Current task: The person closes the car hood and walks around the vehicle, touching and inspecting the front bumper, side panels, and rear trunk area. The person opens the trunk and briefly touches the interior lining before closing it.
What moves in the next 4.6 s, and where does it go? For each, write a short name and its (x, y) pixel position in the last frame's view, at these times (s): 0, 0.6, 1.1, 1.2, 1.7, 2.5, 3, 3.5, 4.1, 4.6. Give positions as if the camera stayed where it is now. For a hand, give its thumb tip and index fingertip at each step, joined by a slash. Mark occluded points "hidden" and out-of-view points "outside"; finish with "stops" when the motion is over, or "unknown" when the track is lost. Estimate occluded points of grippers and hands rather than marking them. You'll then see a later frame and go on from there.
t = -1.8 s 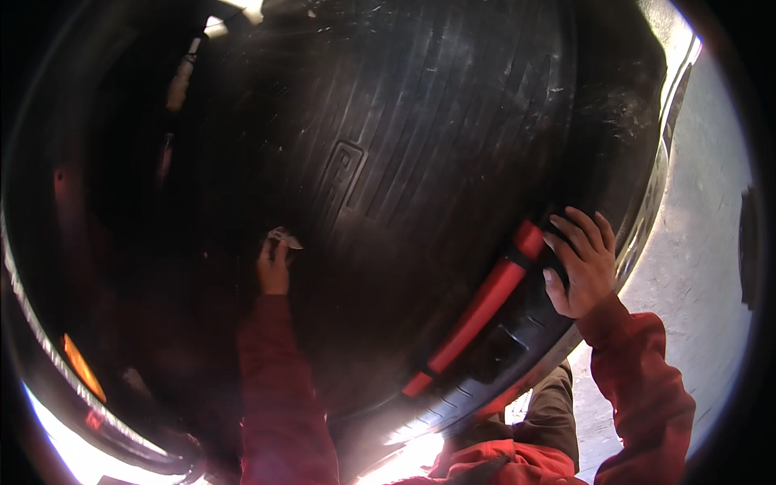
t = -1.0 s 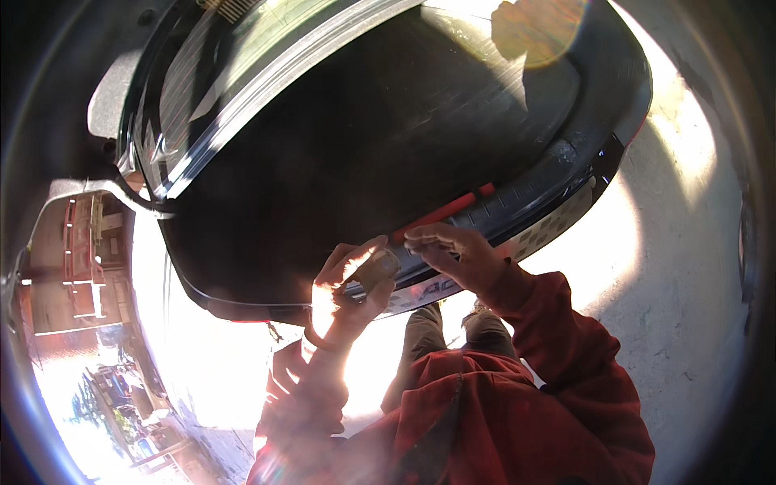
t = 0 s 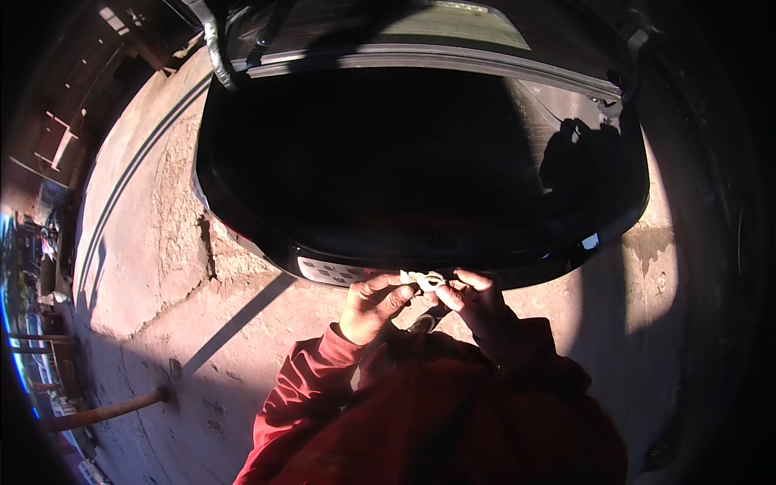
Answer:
black ribbed trunk mat: (406, 145) (406, 145) (406, 145) (406, 145) (406, 145) (406, 145) (406, 145) (390, 158) (428, 145) (436, 146)
left hand: (406, 295)/(413, 282) (93, 339)/(98, 334) (283, 312)/(285, 308) (290, 306)/(293, 302) (299, 295)/(301, 290) (345, 280)/(346, 275) (354, 221)/(354, 217) (356, 193)/(354, 189) (370, 141)/(370, 131) (366, 144)/(383, 115)
right hand: (444, 290)/(435, 281) (478, 272)/(468, 267) (470, 270)/(461, 268) (474, 273)/(465, 270) (469, 287)/(458, 283) (473, 284)/(466, 292) (493, 231)/(503, 224) (499, 229)/(517, 218) (497, 230)/(514, 217) (495, 232)/(511, 218)

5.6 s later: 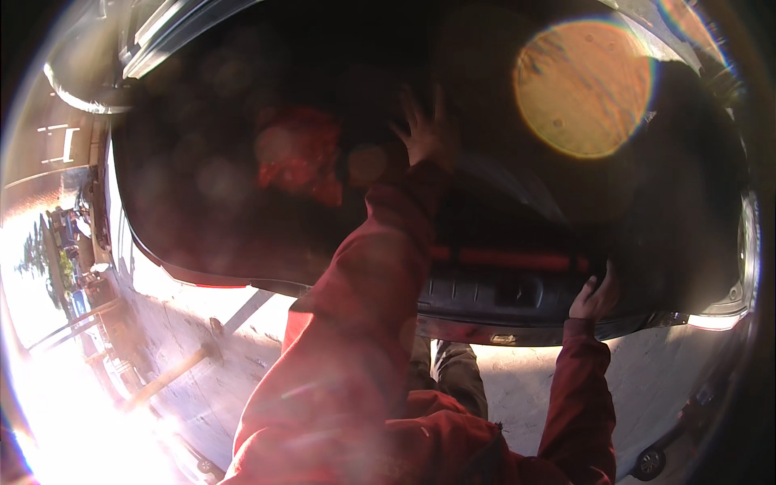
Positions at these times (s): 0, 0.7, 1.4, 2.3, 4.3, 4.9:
black ribbed trunk mat: (455, 121) (449, 121) (599, 196) stops
left hand: (455, 118)/(435, 86) (450, 142)/(433, 111) (370, 245)/(365, 222) (371, 362)/(372, 349) (640, 295)/(649, 271) (682, 307)/(686, 262)
right hand: (595, 275)/(611, 260) (596, 275)/(609, 261) (581, 270)/(596, 262) (520, 373)/(536, 369) (684, 292)/(684, 306) unknown

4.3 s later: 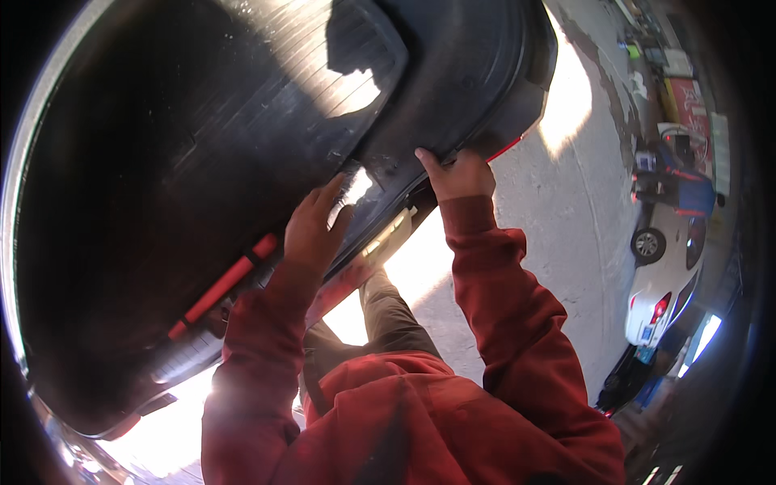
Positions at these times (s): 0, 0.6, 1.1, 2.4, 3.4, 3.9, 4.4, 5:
left hand: (341, 219)/(331, 187) (431, 169)/(399, 117) (434, 173)/(401, 116) (439, 153)/(407, 108) (440, 142)/(405, 100) (438, 134)/(407, 100) (488, 161)/(419, 119) (405, 164)/(375, 144)
right hand: (415, 153)/(443, 161) (479, 50)/(472, 28) (482, 47)/(474, 34) (485, 44)/(474, 34) (473, 57)/(462, 32) (480, 59)/(466, 38) (490, 52)/(474, 32) (497, 51)/(477, 32)

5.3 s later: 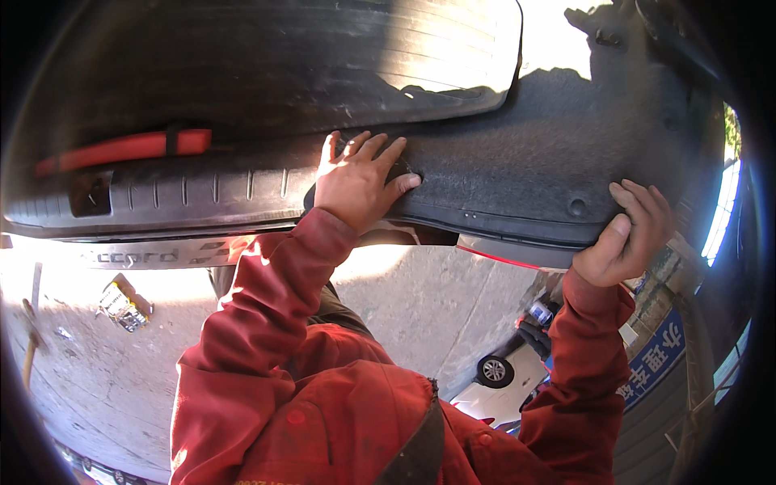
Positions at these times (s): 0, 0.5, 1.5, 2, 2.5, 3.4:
left hand: (413, 180)/(399, 137) (419, 227)/(413, 186) (453, 274)/(432, 203) (459, 230)/(459, 177) (509, 201)/(505, 145) (631, 130)/(663, 104)
right hand: (627, 217)/(616, 183) (628, 217)/(616, 186) (624, 213)/(614, 185) (604, 215)/(600, 192) (597, 210)/(598, 188) (600, 208)/(628, 181)

